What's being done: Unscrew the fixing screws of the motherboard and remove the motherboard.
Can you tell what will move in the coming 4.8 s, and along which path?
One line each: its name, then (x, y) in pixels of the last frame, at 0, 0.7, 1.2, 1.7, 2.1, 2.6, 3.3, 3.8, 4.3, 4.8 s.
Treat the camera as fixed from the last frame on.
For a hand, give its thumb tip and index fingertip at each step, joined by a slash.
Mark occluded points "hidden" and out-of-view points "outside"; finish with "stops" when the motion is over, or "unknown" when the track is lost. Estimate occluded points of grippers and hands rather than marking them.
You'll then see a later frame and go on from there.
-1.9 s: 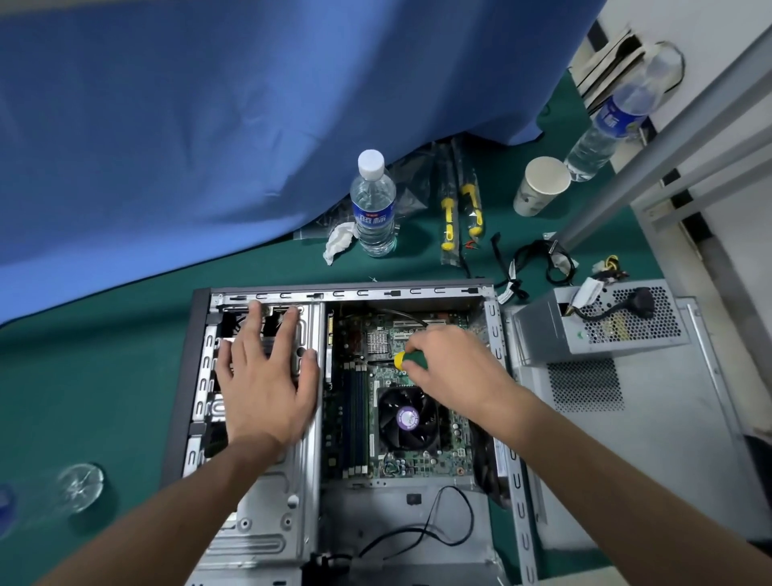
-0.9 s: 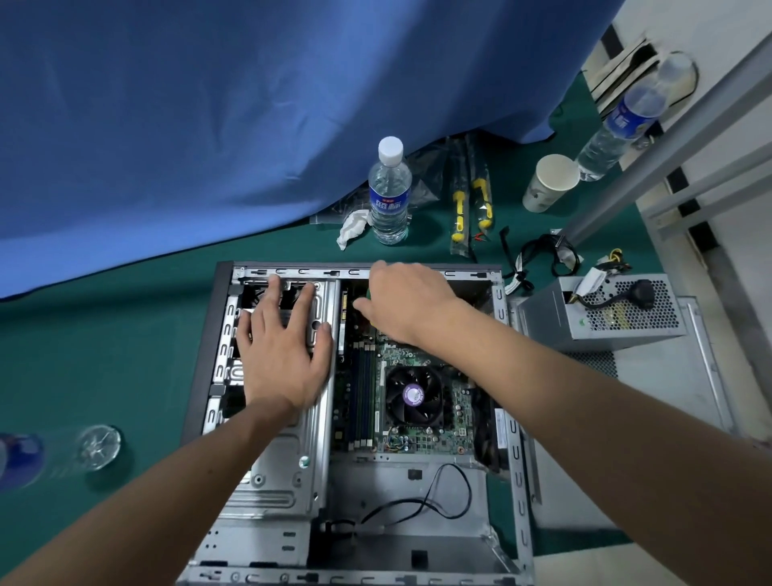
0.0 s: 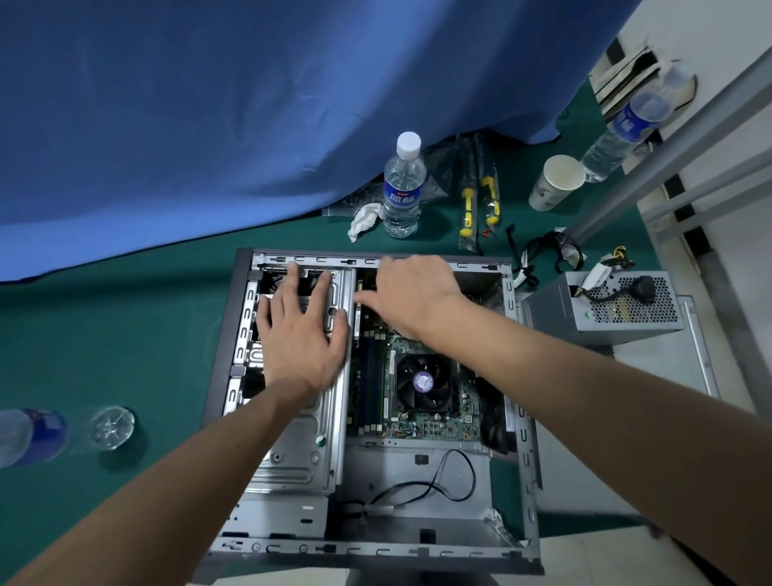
right hand: (363, 293)/(389, 281) (387, 307)/(385, 277) (391, 306)/(386, 282) (382, 300)/(389, 279) (385, 294)/(394, 275) (386, 292)/(384, 281) (369, 289)/(392, 272) (403, 297)/(388, 285) (390, 297)/(399, 280) (411, 297)/(399, 283)

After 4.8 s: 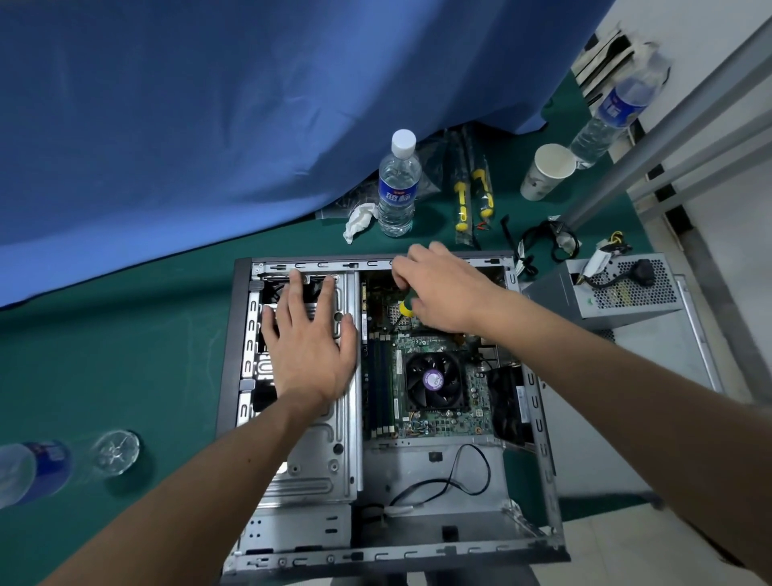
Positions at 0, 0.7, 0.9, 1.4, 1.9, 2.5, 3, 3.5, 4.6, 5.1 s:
green and yellow screwdriver: (407, 309) (407, 309) (413, 302) (421, 313) (477, 331) (539, 379) (602, 437) (579, 453) (595, 410) (484, 339)
left hand: (343, 315)/(324, 281) (343, 314)/(323, 279) (343, 315)/(323, 281) (343, 315)/(324, 282) (348, 320)/(332, 283) (438, 365)/(437, 341) (535, 444)/(536, 480) (541, 466)/(525, 499) (364, 421)/(331, 377) (338, 320)/(312, 281)
right hand: (417, 297)/(405, 283) (407, 297)/(402, 282) (402, 303)/(412, 283) (423, 295)/(424, 289) (511, 311)/(515, 319) (593, 370)/(593, 379) (561, 492)/(554, 465) (563, 466)/(560, 481) (579, 432)/(571, 425) (494, 364)/(492, 328)

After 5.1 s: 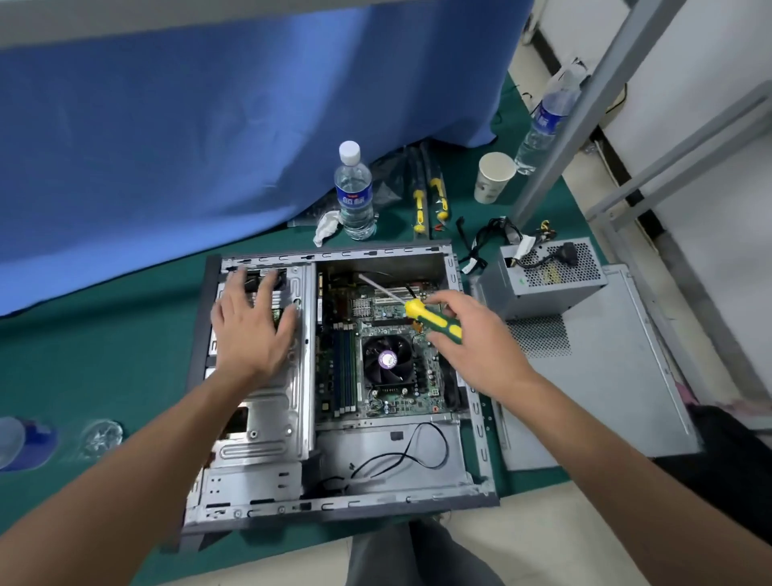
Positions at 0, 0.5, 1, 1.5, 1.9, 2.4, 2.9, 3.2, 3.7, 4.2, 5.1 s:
green and yellow screwdriver: (416, 309) (376, 296) (375, 289) (368, 285) (347, 271) (345, 271) (342, 271) (358, 266) (367, 269) (354, 271) (353, 271)
left hand: (293, 301)/(273, 271) (302, 298)/(292, 270) stops
right hand: (425, 330)/(423, 300) (378, 295)/(381, 289) (376, 288)/(380, 285) (375, 289)/(377, 292) (348, 278)/(348, 261) (331, 261)/(350, 254) (363, 272)/(339, 259) (356, 258)/(368, 249) (385, 271)/(374, 255) (373, 279)/(349, 254) (360, 273)/(356, 254)

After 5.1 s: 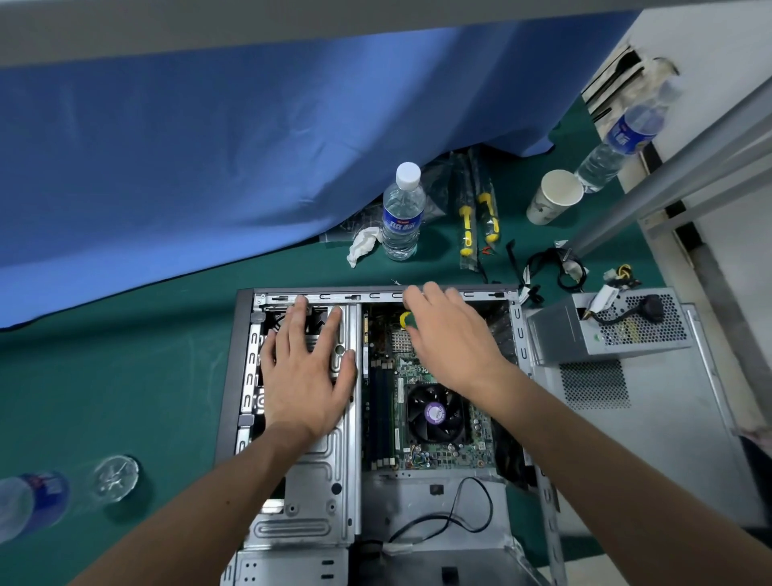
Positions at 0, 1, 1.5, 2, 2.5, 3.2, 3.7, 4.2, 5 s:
green and yellow screwdriver: (407, 319) (414, 316) (424, 314) (414, 318) (414, 318) (414, 323) (414, 322) (406, 319) hidden
right hand: (414, 323)/(410, 300) (408, 317)/(423, 288) (415, 310)/(436, 294) (420, 313)/(426, 296) (429, 326)/(414, 300) (416, 311)/(431, 299) (416, 318)/(420, 301) (412, 323)/(404, 302) (405, 316)/(409, 297)

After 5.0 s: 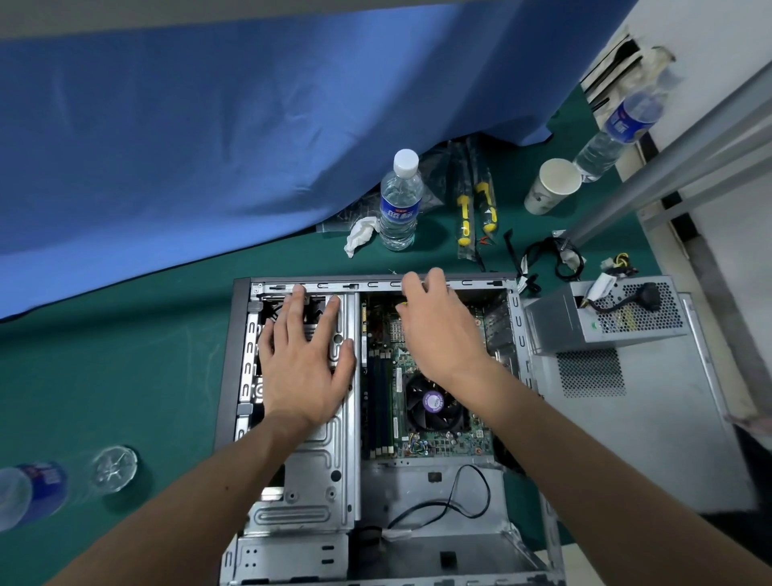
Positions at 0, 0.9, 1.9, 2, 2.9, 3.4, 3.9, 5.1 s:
green and yellow screwdriver: hidden (413, 307) (421, 314) (417, 307) (422, 311) (426, 317) (435, 322) (463, 337)
right hand: (404, 305)/(408, 285) (427, 312)/(420, 287) (433, 324)/(432, 300) (422, 310)/(430, 288) (430, 314)/(433, 298) (442, 324)/(437, 310) (445, 327)/(440, 308) (486, 343)/(479, 324)

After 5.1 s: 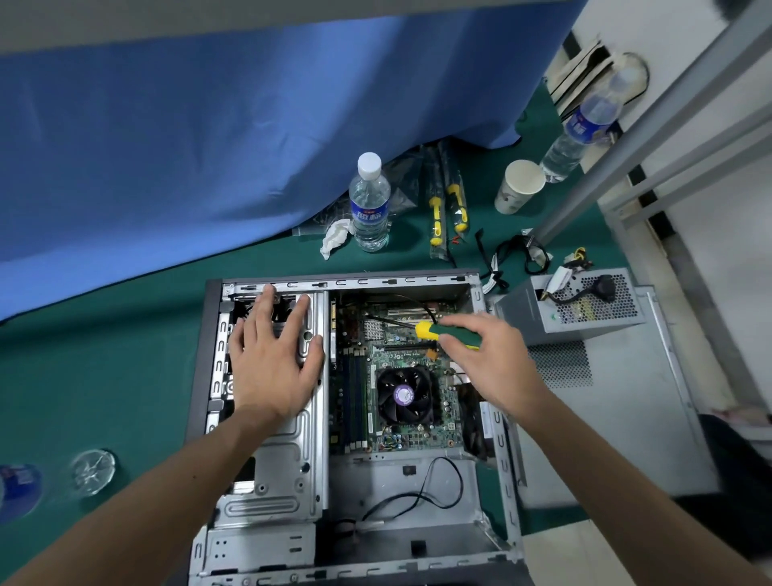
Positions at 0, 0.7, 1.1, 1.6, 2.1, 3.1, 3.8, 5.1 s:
green and yellow screwdriver: (426, 330) (500, 389) (523, 456) (523, 495) (542, 473) (549, 443) (354, 421) (314, 374)
slim silver metal tool: hidden hidden hidden (510, 419) (510, 419) (510, 419) hidden (535, 393)
small motherboard screw: (367, 315) (405, 346) hidden hidden hidden hidden hidden hidden
left hand: (314, 335)/(300, 300) (403, 350)/(412, 338) (439, 439)/(436, 455) (478, 481)/(478, 528) (338, 428)/(322, 377) (337, 427)/(322, 377) (355, 423)/(366, 447) (326, 378)/(295, 380)
right hand: (447, 335)/(441, 317) (532, 405)/(525, 383) (493, 510)/(486, 472) (495, 506)/(497, 506) (527, 489)/(527, 492) (548, 483)/(561, 445) (379, 490)/(365, 470) (540, 395)/(530, 370)

